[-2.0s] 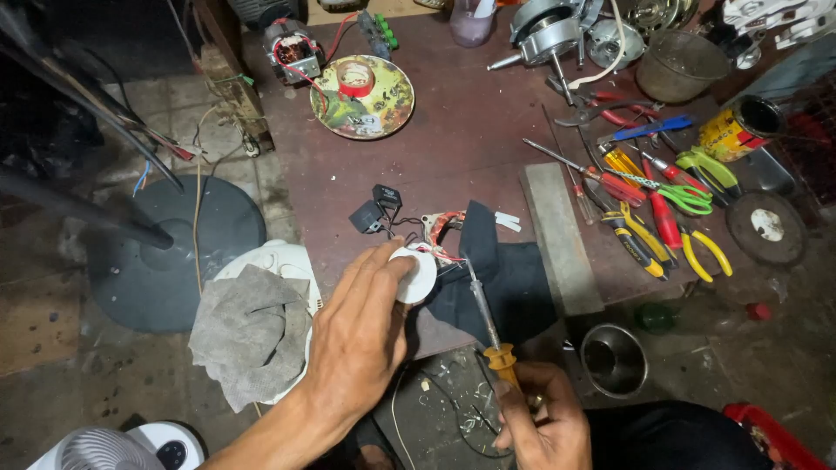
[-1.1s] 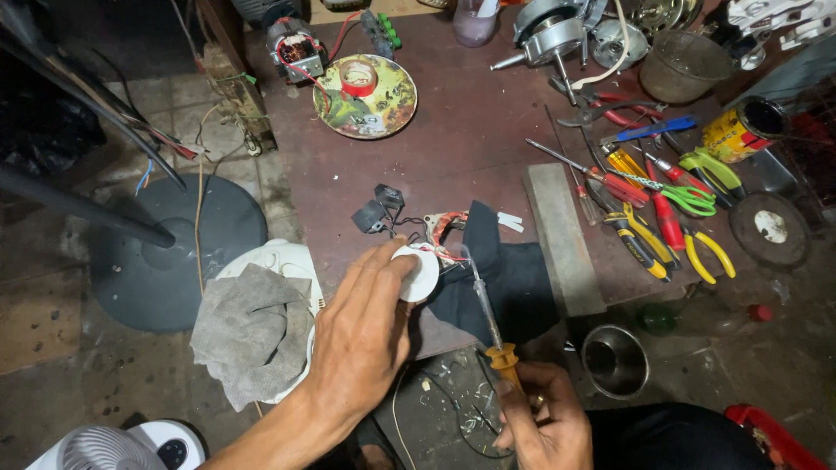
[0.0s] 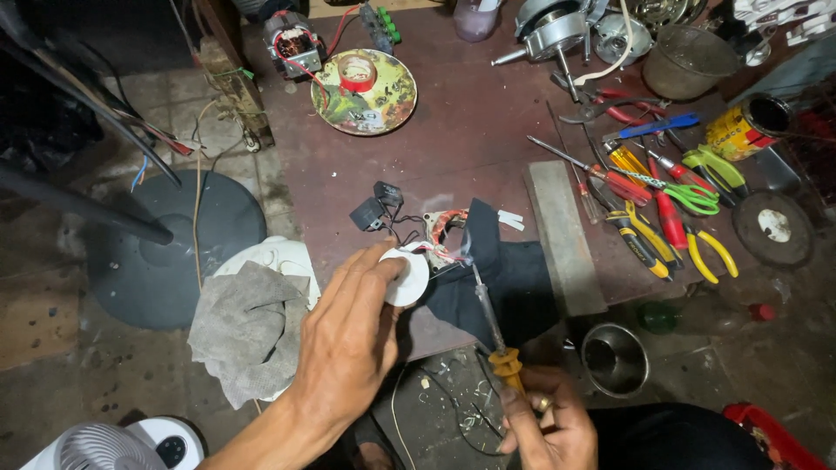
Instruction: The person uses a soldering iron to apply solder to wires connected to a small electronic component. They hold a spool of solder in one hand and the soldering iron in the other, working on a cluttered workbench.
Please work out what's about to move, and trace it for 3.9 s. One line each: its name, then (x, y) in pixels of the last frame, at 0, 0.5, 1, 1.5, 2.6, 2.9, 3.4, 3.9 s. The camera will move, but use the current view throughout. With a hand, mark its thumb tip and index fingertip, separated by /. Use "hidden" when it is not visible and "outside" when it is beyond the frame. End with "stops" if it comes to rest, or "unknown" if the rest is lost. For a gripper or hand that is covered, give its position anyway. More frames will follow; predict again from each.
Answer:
yellow-handled soldering iron: (506, 362) (517, 364) (482, 378) (442, 375) (430, 367) stops
white solder spool: (404, 277) (388, 273) (391, 245) (390, 241) (409, 231) stops
left hand: (383, 297)/(398, 270) (375, 290)/(378, 248) (386, 263)/(386, 214) (379, 261)/(375, 216) (382, 254)/(402, 218) (378, 255)/(404, 220) stops
right hand: (505, 388)/(513, 380) (520, 387)/(526, 375) (486, 402)/(476, 382) (439, 392)/(421, 385) (426, 385)/(417, 372) stops

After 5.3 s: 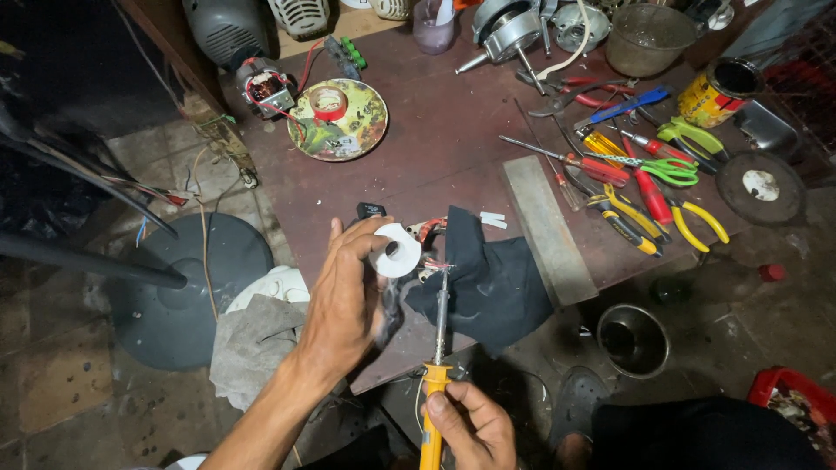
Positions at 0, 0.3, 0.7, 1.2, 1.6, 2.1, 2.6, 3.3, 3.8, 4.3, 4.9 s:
left hand: (377, 275)/(384, 244) (374, 278)/(385, 244) (375, 277)/(384, 244) (375, 275)/(384, 245) (374, 277)/(384, 245) (375, 276)/(386, 247) (377, 281)/(391, 254) stops
right hand: (433, 395)/(425, 380) (435, 395)/(431, 377) (435, 397)/(440, 383) (438, 399)/(444, 384) (436, 398)/(439, 381) (439, 400)/(441, 384) (436, 401)/(437, 383) (441, 401)/(441, 383) (442, 402)/(440, 386) (442, 400)/(435, 387) (443, 402)/(447, 383)

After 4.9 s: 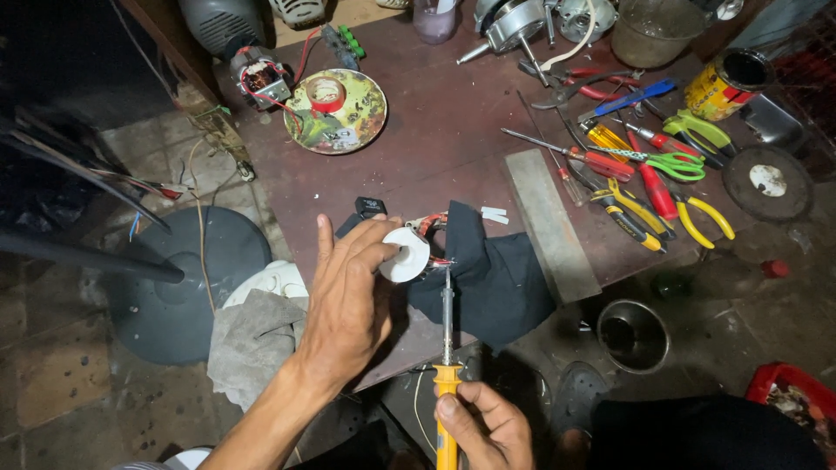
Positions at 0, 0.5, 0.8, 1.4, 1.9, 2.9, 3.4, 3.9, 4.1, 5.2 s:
yellow-handled soldering iron: (447, 375) (445, 374) (446, 375) (447, 376) (448, 376) (452, 377) (478, 377) (474, 380) (472, 379) (468, 375)
left hand: (372, 275)/(396, 252) (394, 281)/(397, 253) (382, 278)/(397, 254) (396, 274)/(402, 254) (399, 279)/(402, 254) (378, 274)/(398, 252) stops
right hand: (443, 400)/(446, 381) (441, 400)/(442, 381) (441, 402)/(443, 384) (444, 405)/(447, 385) (444, 402)/(446, 383) (448, 400)/(447, 382) (481, 398)/(470, 391) (477, 401)/(466, 392) (474, 400)/(466, 391) (471, 398)/(468, 384)

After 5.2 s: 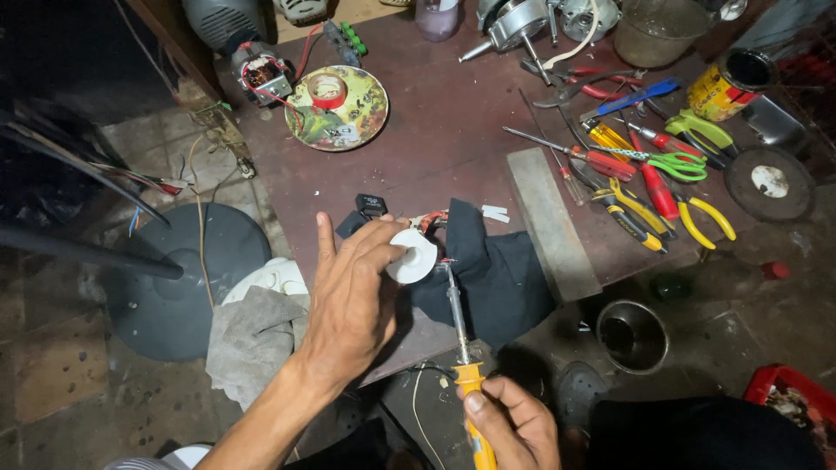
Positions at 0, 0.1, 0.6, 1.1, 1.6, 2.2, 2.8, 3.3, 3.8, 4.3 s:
yellow-handled soldering iron: (468, 373) (468, 373) (469, 374) (473, 378) (453, 380) (420, 377) (419, 372) stops
white solder spool: (410, 256) (411, 255) (411, 256) (411, 256) (396, 245) (401, 245) (406, 245) stops
left hand: (381, 269)/(402, 253) (388, 270)/(402, 252) (386, 271)/(403, 254) (407, 271)/(403, 254) (388, 265)/(380, 239) (386, 265)/(389, 241) (387, 262)/(395, 243) stops
right hand: (470, 396)/(467, 382) (470, 396)/(468, 384) (470, 396)/(465, 384) (472, 397)/(462, 391) (447, 408)/(455, 396) (405, 404)/(420, 407) (406, 397)/(416, 399) (408, 393)/(415, 392) (411, 393)/(412, 398) (412, 391)/(411, 398)

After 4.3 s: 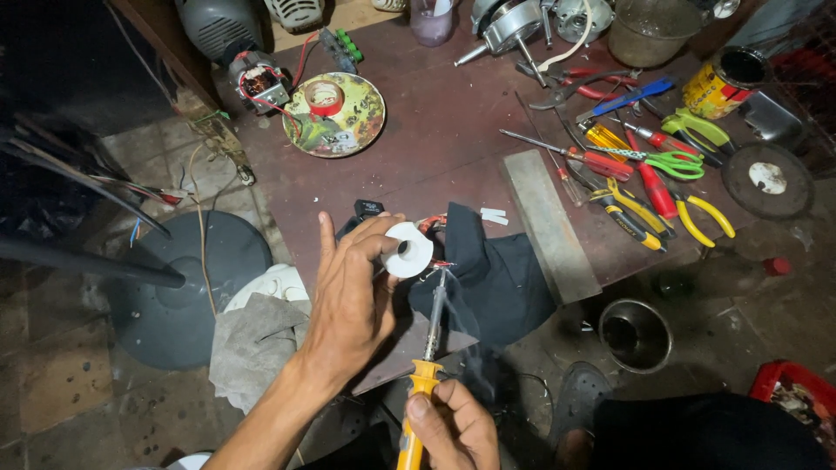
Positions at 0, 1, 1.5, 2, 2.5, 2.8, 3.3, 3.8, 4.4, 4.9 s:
yellow-handled soldering iron: (426, 372) (428, 371) (429, 371) (430, 371) (430, 371) (431, 372) (431, 371) (434, 374) (468, 382) (571, 292)
white solder spool: (406, 249) (408, 250) (410, 251) (410, 251) (412, 251) (412, 251) (413, 250) (411, 250) (397, 249) (343, 241)
left hand: (386, 268)/(395, 250) (386, 270)/(397, 250) (390, 270)/(399, 251) (387, 271)/(399, 252) (390, 270)/(401, 251) (392, 269)/(400, 250) (391, 268)/(400, 250) (390, 269)/(399, 250) (390, 268)/(385, 249) (330, 265)/(326, 245)
right hand: (414, 395)/(413, 402) (420, 396)/(414, 400) (422, 397)/(413, 401) (424, 398)/(413, 397) (424, 398)/(413, 392) (424, 394)/(414, 390) (426, 394)/(414, 393) (429, 396)/(416, 396) (465, 409)/(452, 405) (594, 312)/(587, 279)

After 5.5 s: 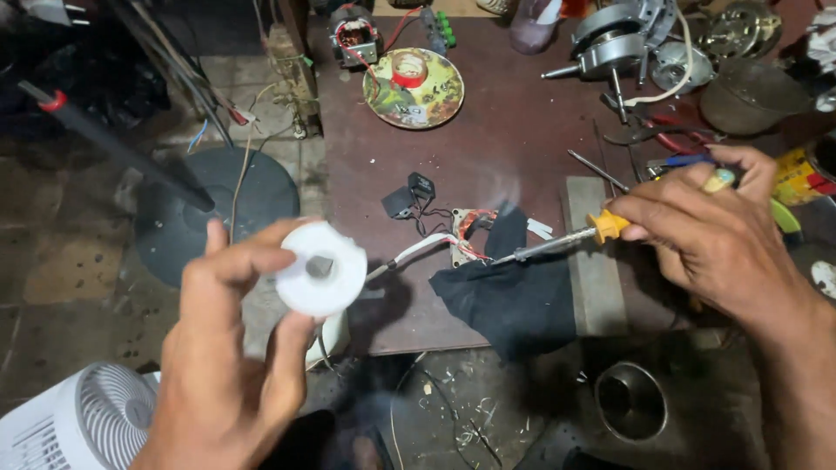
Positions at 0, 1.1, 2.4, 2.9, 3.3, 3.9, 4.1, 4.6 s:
yellow-handled soldering iron: (606, 227) (585, 218) stops
white solder spool: (320, 269) (292, 311) (301, 311) stops
left hand: (304, 314)/(281, 267) (293, 348)/(253, 302) (305, 343)/(261, 297) (305, 340)/(266, 298) (308, 341)/(268, 300) stops
right hand: (630, 224)/(613, 209) (631, 202)/(591, 200) (623, 197)/(594, 201) (616, 197)/(595, 202) (616, 200)/(596, 199) (607, 202)/(591, 204) (606, 206)/(593, 206) (626, 198)/(594, 204)

